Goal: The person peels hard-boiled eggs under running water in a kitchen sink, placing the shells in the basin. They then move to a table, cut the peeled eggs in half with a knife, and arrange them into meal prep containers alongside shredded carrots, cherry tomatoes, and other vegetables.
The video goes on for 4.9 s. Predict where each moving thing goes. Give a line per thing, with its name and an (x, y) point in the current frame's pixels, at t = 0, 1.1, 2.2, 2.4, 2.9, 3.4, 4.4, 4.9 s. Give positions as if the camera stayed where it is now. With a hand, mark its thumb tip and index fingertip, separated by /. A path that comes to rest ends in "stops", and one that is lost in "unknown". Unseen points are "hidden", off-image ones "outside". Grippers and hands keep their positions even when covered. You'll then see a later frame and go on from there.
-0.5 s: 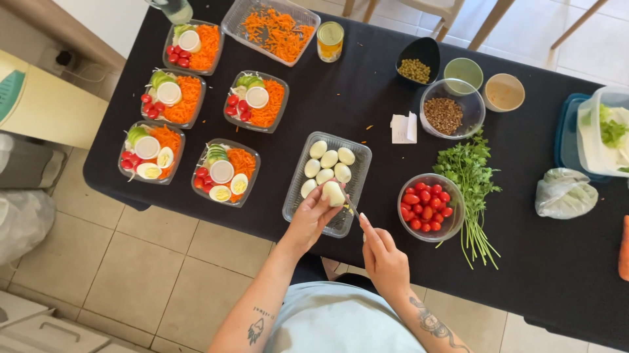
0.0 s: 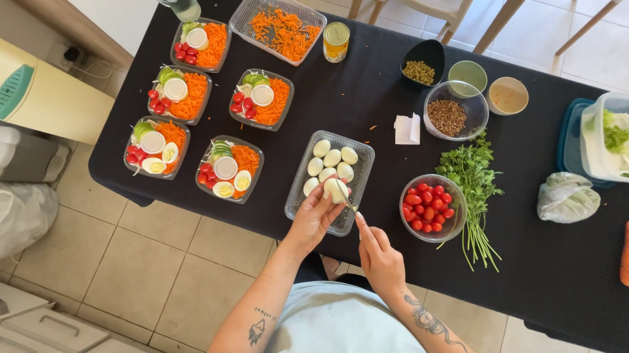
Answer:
small knife: (352, 206) (351, 206) (346, 206) (345, 206) (345, 206) (346, 206) (355, 208) (402, 230)
peeled boiled egg (half): (336, 190) (335, 188) (329, 188) (328, 189) (330, 186) (331, 185) (314, 189) (314, 190)
boiled egg half: hidden hidden hidden (322, 194) (322, 192) (323, 192) (306, 195) (306, 197)
left hand: (329, 191)/(337, 175) (331, 191)/(338, 172) (320, 190)/(332, 173) (314, 185)/(330, 174) (332, 203)/(333, 176) (330, 203)/(334, 176) (307, 204)/(311, 178) (304, 196)/(312, 179)
right hand: (364, 237)/(360, 218) (362, 235)/(355, 215) (354, 233)/(345, 212) (352, 233)/(344, 212) (348, 233)/(341, 212) (361, 232)/(352, 211) (371, 232)/(364, 218) (395, 243)/(393, 250)

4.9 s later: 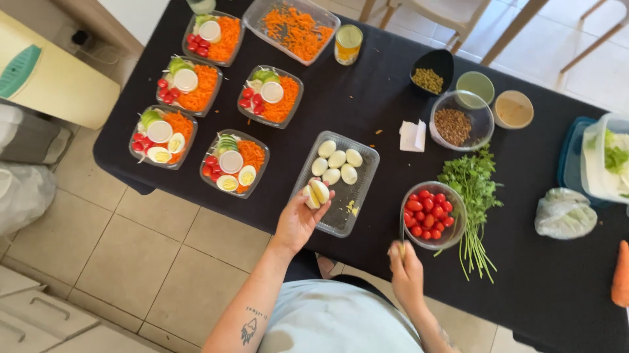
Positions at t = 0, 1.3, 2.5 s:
small knife: (402, 235) (304, 76) (346, 92)
peeled boiled egg (half): (319, 190) (275, 89) (277, 90)
boiled egg half: (311, 197) (260, 113) (261, 96)
left hand: (309, 196)/(318, 180) (255, 108)/(257, 110) (258, 106)/(245, 93)
right hand: (395, 248)/(392, 255) (283, 96)/(294, 94) (343, 105)/(342, 114)

